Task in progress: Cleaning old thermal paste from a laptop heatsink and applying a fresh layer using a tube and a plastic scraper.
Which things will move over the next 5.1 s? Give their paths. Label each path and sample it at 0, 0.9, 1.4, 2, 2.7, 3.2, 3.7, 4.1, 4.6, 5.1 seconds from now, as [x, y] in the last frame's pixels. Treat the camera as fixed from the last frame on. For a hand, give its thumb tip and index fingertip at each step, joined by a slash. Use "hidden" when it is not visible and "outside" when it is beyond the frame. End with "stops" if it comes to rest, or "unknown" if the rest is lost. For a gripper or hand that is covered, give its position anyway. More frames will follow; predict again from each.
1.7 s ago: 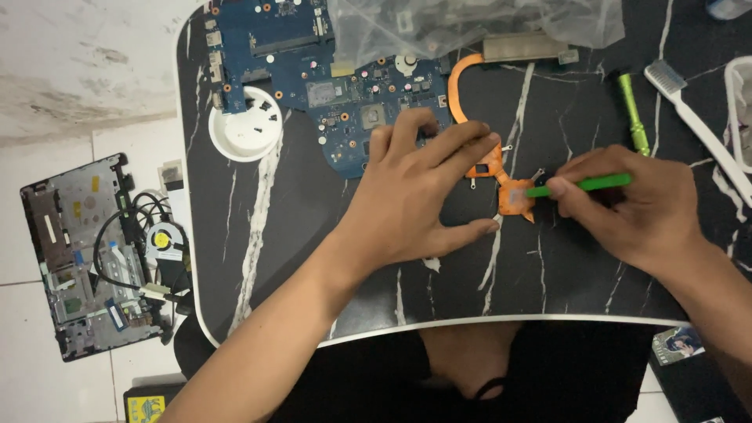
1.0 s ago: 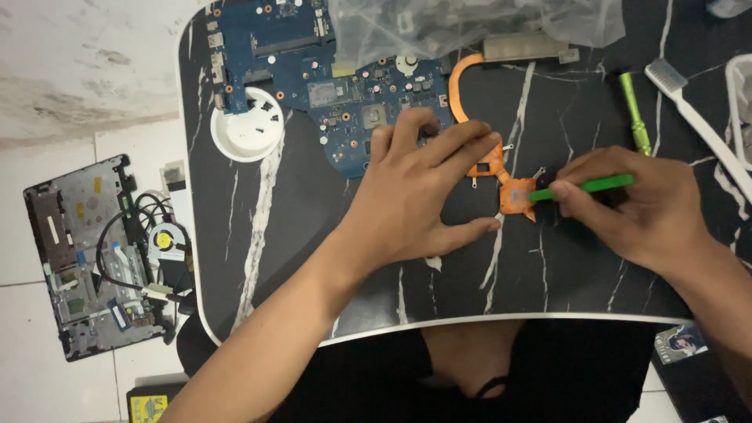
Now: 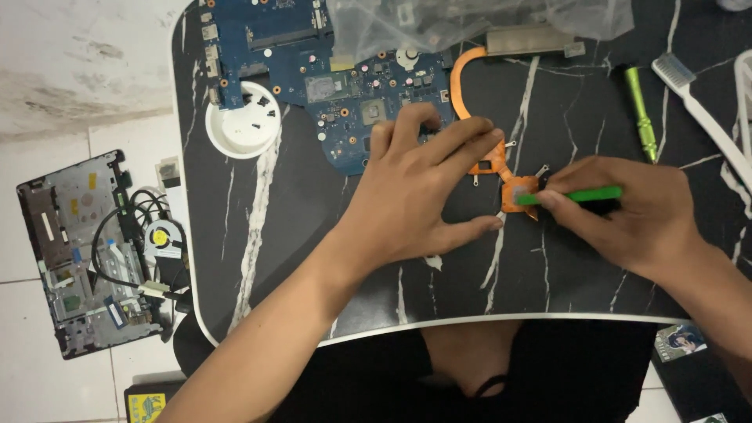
green plastic scraper: [569, 196] [589, 185] [586, 181] [587, 176] [584, 182] [574, 189] [577, 188] [577, 186] [576, 183] [589, 173]
right hand: [546, 203]/[549, 188] [567, 187]/[571, 178] [564, 184]/[570, 176] [570, 184]/[570, 167] [563, 183]/[566, 181] [556, 201]/[555, 181] [559, 197]/[561, 178] [556, 188]/[562, 175] [557, 189]/[559, 172] [572, 179]/[572, 166]

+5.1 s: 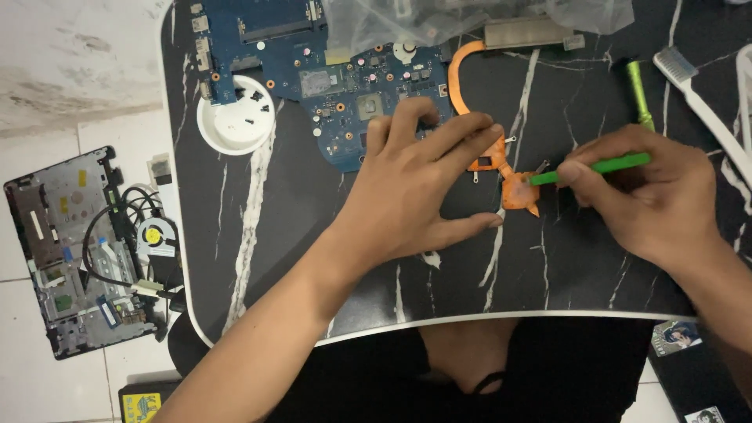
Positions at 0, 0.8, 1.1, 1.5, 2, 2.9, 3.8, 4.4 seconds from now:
green plastic scraper: [589, 169] [582, 175] [575, 176] [618, 138] [596, 17] [478, 66] [462, 91] [497, 56]
translucent plastic bag: [478, 14] [478, 14] [478, 14] [478, 14] [478, 14] outside outside outside
left hand: [497, 222]/[495, 131] [499, 221]/[496, 130] [499, 220]/[496, 131] [504, 221]/[501, 125] [357, 36]/[346, 41] [413, 76]/[418, 56] [390, 79]/[367, 104] [389, 56]/[386, 79]
right hand: [572, 175]/[572, 163] [558, 178]/[561, 172] [556, 184]/[556, 169] [605, 132]/[593, 130] [595, 20]/[570, 11] [473, 78]/[474, 47] [451, 96]/[450, 77] [493, 60]/[490, 40]

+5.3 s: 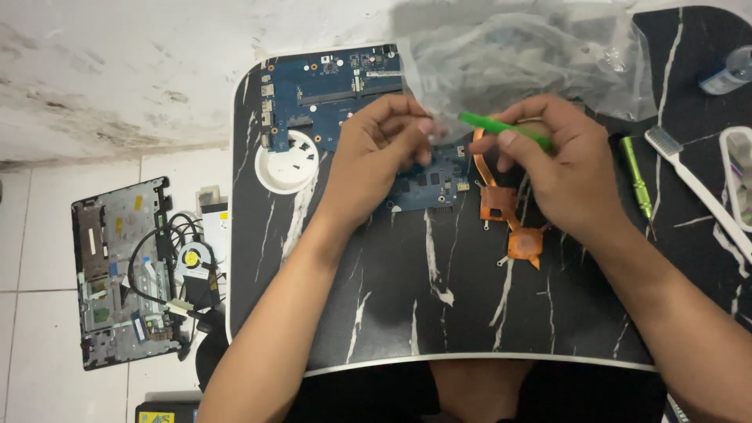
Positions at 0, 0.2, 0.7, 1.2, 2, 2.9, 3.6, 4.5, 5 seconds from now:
green plastic scraper: [505, 129] [492, 137] [474, 146] [477, 145] [498, 125] [483, 143] [482, 139] [492, 131] [521, 131]
translucent plastic bag: [525, 71] [527, 64] [532, 64] [533, 64] [524, 82] [539, 87] [543, 90] [515, 81] [520, 71]
left hand: [428, 125]/[431, 119] [444, 139]/[446, 120] [437, 122]/[447, 136] [438, 118]/[440, 140] [412, 116]/[434, 107] [426, 128]/[435, 141] [435, 119]/[440, 136] [394, 98]/[391, 124] [358, 107]/[352, 99]
right hand: [500, 133]/[497, 127] [489, 138]/[475, 127] [475, 153]/[460, 154] [476, 150]/[459, 149] [497, 128]/[484, 125] [483, 146]/[466, 133] [481, 138]/[460, 133] [500, 131]/[475, 125] [534, 128]/[510, 118]

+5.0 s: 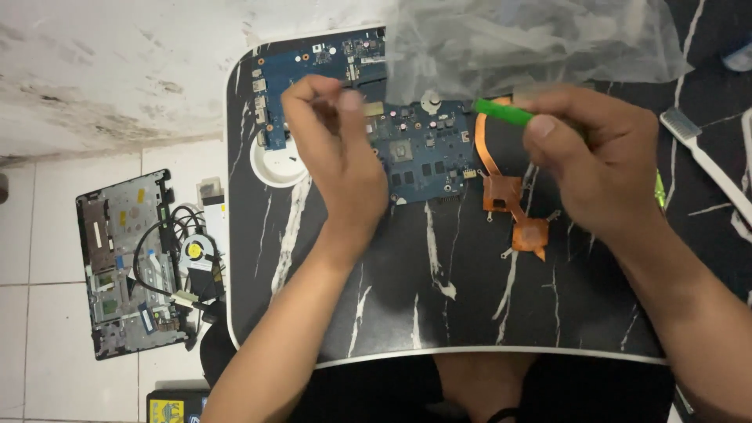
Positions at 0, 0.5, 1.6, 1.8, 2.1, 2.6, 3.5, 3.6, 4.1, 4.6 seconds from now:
green plastic scraper: [525, 119] [524, 145] [548, 163] [557, 170] [575, 174] [574, 183] [527, 192] [523, 196] [538, 177] [522, 196]
left hand: [349, 98]/[343, 88] [453, 140]/[458, 135] [449, 147]/[443, 159] [443, 149]/[450, 171] [477, 168]/[466, 199] [451, 150]/[448, 180] [472, 159]/[473, 180] [475, 154]/[459, 184] [478, 156]/[483, 175] [479, 160]/[465, 186]
right hand: [538, 116]/[513, 105] [520, 140]/[503, 132] [543, 159]/[533, 161] [558, 168]/[545, 171] [575, 168]/[564, 180] [571, 182]/[546, 179] [521, 200]/[500, 189] [515, 204]/[491, 193] [537, 174]/[518, 181] [515, 201]/[492, 197]

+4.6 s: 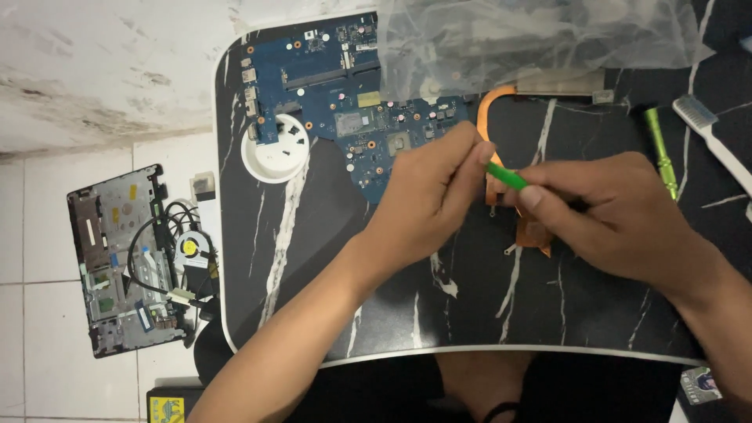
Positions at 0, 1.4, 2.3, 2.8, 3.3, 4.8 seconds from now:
green plastic scraper: [530, 189] [568, 169] [549, 164] [550, 161] [566, 149] [584, 229]
left hand: [485, 152]/[470, 180] [478, 144]/[504, 161] [490, 164]/[496, 177] [475, 147]/[503, 164] [467, 129]/[486, 166] [527, 240]/[511, 167]
right hand: [522, 195]/[497, 191] [565, 169]/[541, 160] [543, 167]/[534, 182] [549, 164]/[533, 180] [574, 147]/[561, 154] [583, 243]/[579, 227]

